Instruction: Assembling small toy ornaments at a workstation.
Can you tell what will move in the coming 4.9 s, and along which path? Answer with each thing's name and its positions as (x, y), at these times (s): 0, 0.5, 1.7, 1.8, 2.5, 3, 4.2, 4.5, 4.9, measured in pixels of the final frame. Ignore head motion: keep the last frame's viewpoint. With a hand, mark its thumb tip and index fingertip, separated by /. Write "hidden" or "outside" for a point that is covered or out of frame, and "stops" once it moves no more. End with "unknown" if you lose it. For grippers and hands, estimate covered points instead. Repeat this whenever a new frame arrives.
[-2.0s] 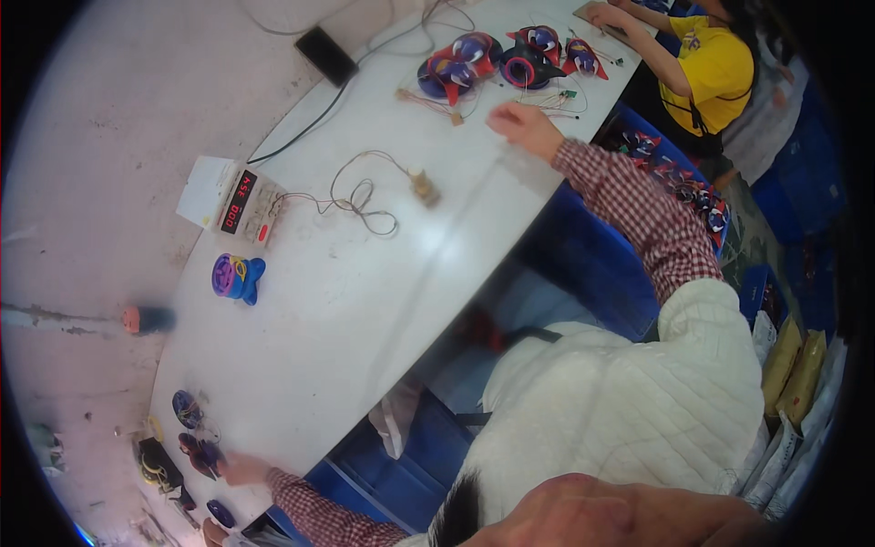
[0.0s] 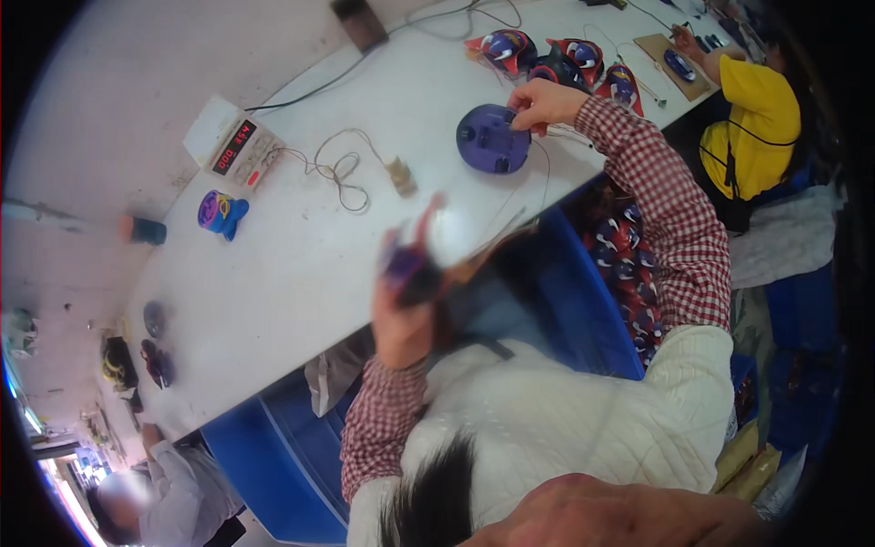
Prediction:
purple horned toy head with red collar: (412, 265) (227, 393) (256, 316) stops
round purple toy base: (492, 139) (375, 265) (375, 262) stops
wired battery test plug with white knob: (401, 176) (401, 176) (398, 164) (397, 164) (366, 243) (370, 256) (363, 252) stops
wire harness with small circuit boards: (485, 249) (320, 384) (318, 335) (318, 335) (318, 335) (318, 335) (318, 335) (318, 335) (329, 327)
left hand: (429, 306)/(392, 235) (263, 393)/(221, 374) (265, 333)/(236, 343) (261, 343)/(234, 353) (351, 272)/(342, 263) (352, 267)/(345, 261) (348, 264)/(341, 258) (317, 352)/(314, 346) (362, 372)/(329, 366)
right hand: (516, 126)/(512, 120) (405, 250)/(404, 242) (402, 178)/(398, 157) (395, 179)/(390, 160) (368, 251)/(360, 237) (375, 262)/(364, 250) (367, 261)/(362, 252) (383, 278)/(367, 263) (377, 316)/(374, 316)

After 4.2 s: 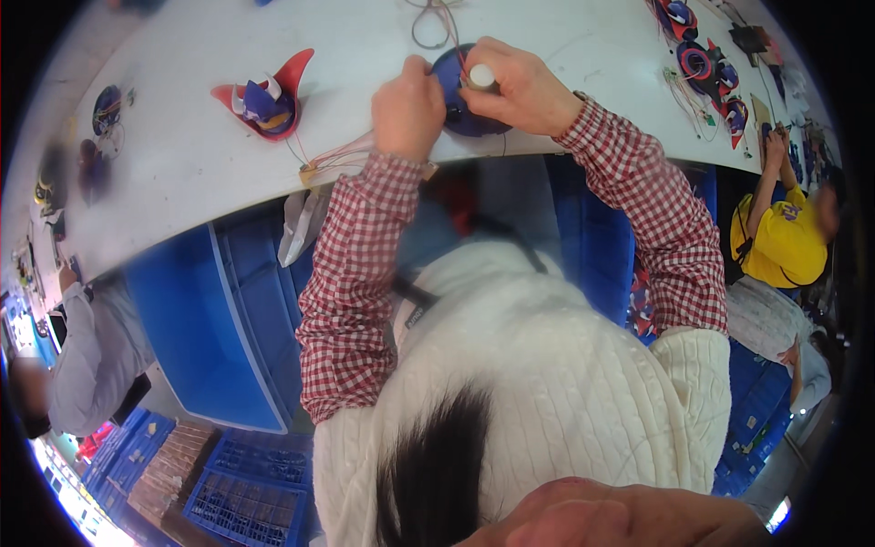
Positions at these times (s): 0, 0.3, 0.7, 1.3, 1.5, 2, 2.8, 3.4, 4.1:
wire harness with small circuit boards: (336, 157) (336, 157) (363, 151) (356, 151) (328, 169) (312, 195) (352, 157) stops
left hand: (431, 84)/(424, 73) (339, 178)/(336, 169) (360, 224)/(318, 205) (372, 194)/(365, 180) (380, 208)/(381, 199) (363, 260)/(363, 246) (404, 206)/(406, 195) (405, 175)/(415, 180) (406, 182)/(419, 186)
right hand: (470, 91)/(474, 77) (500, 120)/(502, 91) (433, 161)/(429, 159) (424, 157)/(418, 150) (366, 162)/(346, 150) (322, 150)/(315, 148) (440, 168)/(432, 163) (427, 171)/(421, 166) (429, 178)/(429, 175)

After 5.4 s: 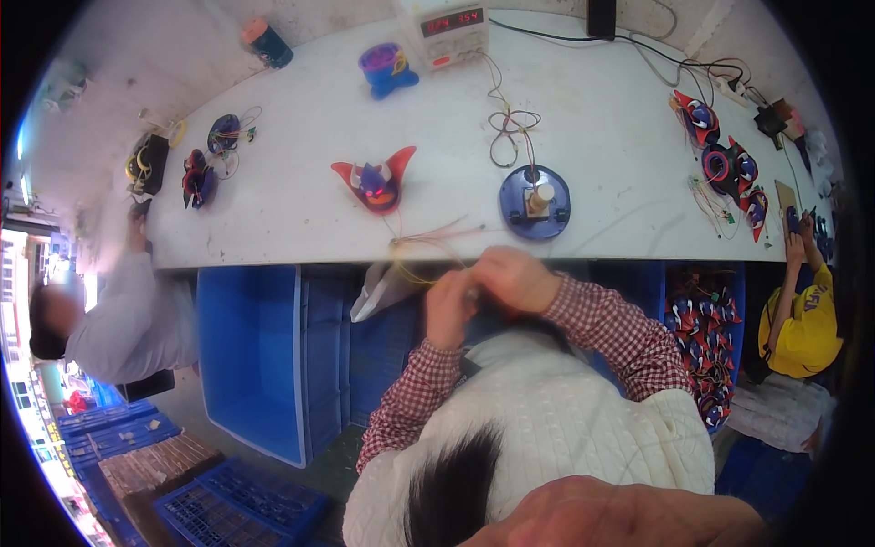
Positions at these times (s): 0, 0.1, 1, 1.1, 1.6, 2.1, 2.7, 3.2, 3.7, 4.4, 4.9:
purple horned toy head with red collar: (375, 182) (375, 182) (375, 182) (375, 182) (375, 182) (375, 182) (371, 186) (365, 182) (502, 174) (399, 164) (224, 184)
round purple toy base: (535, 202) (535, 202) (535, 202) (535, 202) (531, 204) (537, 200) (537, 202) (537, 202) (537, 202) (423, 194) (226, 194)
wired battery test plug with white knob: (539, 200) (539, 200) (539, 200) (539, 200) (535, 197) (598, 149) (604, 153) stops
wire harness with small circuit boards: (427, 246) (427, 247) (430, 246) (433, 242) (436, 242) (436, 242) (436, 242) (401, 233) (538, 216) (457, 210) hidden
right hand: (482, 279)/(486, 276) (483, 279)/(484, 276) (481, 284)/(477, 277) (493, 282)/(491, 268) (524, 213)/(530, 184) (583, 155)/(590, 149) (498, 208)/(497, 177) (413, 240)/(410, 231) (543, 161)/(539, 158) (467, 151)/(464, 134) (444, 214)/(452, 199)

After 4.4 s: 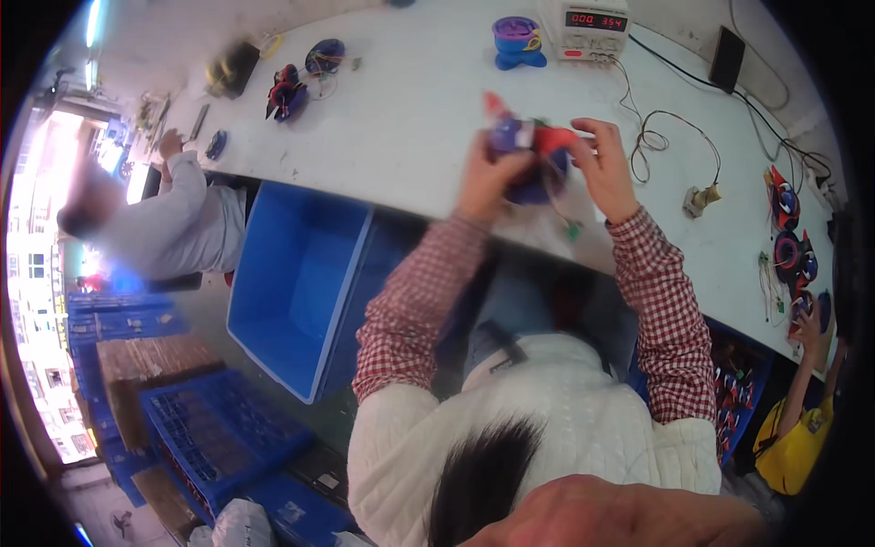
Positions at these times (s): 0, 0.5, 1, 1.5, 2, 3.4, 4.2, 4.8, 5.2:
purple horned toy head with red collar: (520, 139) (308, 107) stops
round purple toy base: (536, 176) (310, 117) (318, 112) stops
purple horned toy head with red collar: (787, 256) (787, 256) (787, 256) (768, 249) (750, 260) (477, 128) (491, 131) stops
round purple toy base: hidden hidden hidden (753, 250) (741, 254) (627, 214) (629, 211) (629, 216) (639, 222)
wired battery test plug with white knob: (701, 200) (701, 200) (701, 200) (701, 200) (701, 200) (701, 200) (655, 208) (643, 212) (651, 223)
wire harness with small circuit boards: (771, 287) (771, 287) (771, 287) (746, 295) (741, 313) (543, 215) stops
left hand: (522, 155)/(507, 133) (296, 96)/(279, 116) (478, 163)/(481, 139) (760, 266)/(766, 216) (734, 282)/(745, 231) (470, 148)/(466, 132) (608, 191)/(603, 179) (610, 192)/(607, 185) (501, 187)/(504, 171)
right hand: (580, 150)/(582, 131) (534, 201)/(546, 189) (758, 237)/(771, 232) (765, 252)/(765, 250) (760, 272)/(754, 271) (692, 227)/(706, 219) (648, 213)/(653, 199) (636, 223)/(637, 209) (648, 270)/(652, 260)

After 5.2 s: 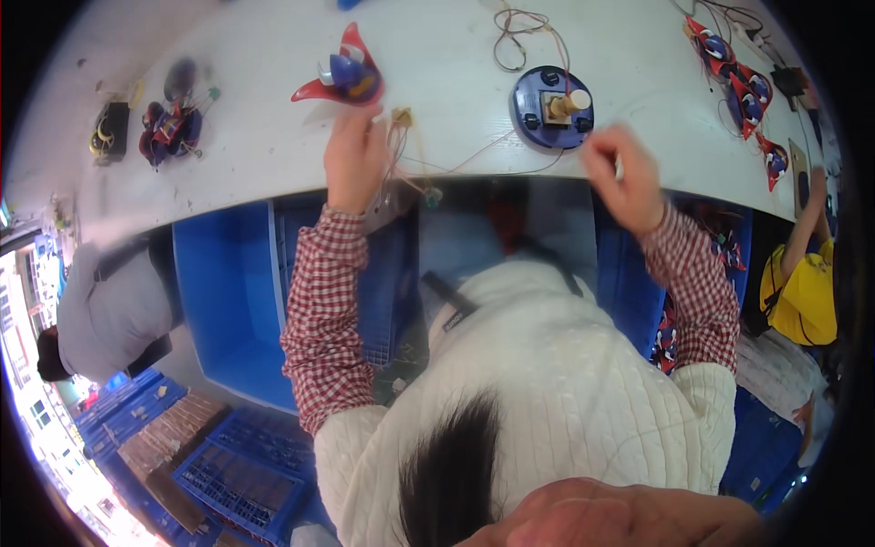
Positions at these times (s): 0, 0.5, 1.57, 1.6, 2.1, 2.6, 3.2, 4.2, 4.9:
wire harness with small circuit boards: (406, 156) (410, 157) (414, 155) (414, 154) (433, 135) (438, 140) (431, 140) (420, 139) (436, 138)
left hand: (382, 125)/(379, 107) (422, 223)/(412, 210) (415, 212)/(420, 203) (411, 213)/(412, 203) (417, 107)/(412, 85) (437, 90)/(435, 84) (421, 102)/(413, 96) (364, 187)/(360, 173) (432, 189)/(432, 177)
right hand: (582, 161)/(584, 147) (446, 216)/(438, 186) (457, 201)/(447, 186) (459, 199)/(449, 184) (463, 196)/(455, 181) (474, 185)/(464, 174) (461, 191)/(454, 178) (472, 181)/(464, 172) (479, 169)/(471, 154)

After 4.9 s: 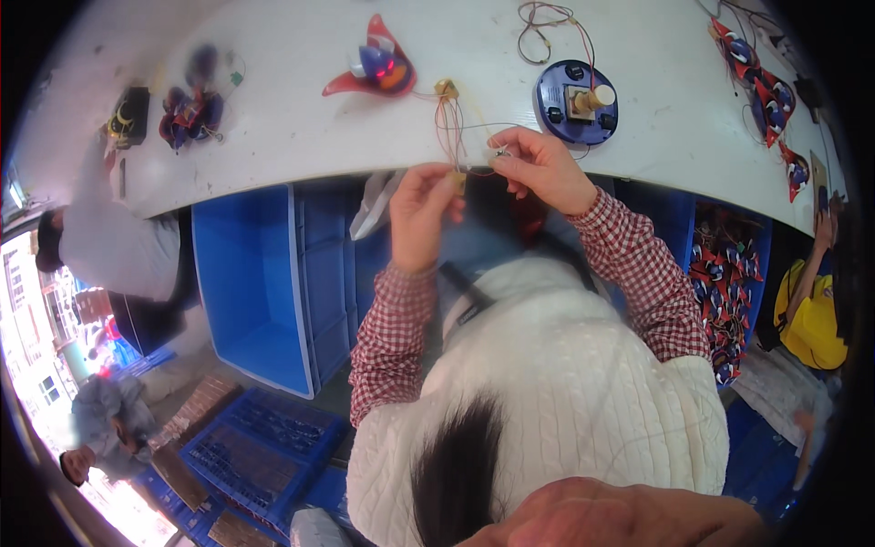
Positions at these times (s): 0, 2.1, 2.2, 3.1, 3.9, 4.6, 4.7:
round purple toy base: (576, 103) (576, 103) (576, 103) (580, 104) (581, 98) (550, 88) (552, 93)
wired battery test plug with white knob: (589, 100) (589, 100) (589, 100) (596, 97) (596, 92) (566, 103) (554, 105)
wire harness with small circuit boards: (458, 131) (454, 112) (454, 112) (442, 132) stops
right hand: (500, 164)/(492, 149) (489, 173)/(487, 167) (488, 173)/(487, 165) (590, 110)/(590, 76) (581, 95)/(584, 87) (549, 109)/(557, 98) (544, 108)/(553, 98)

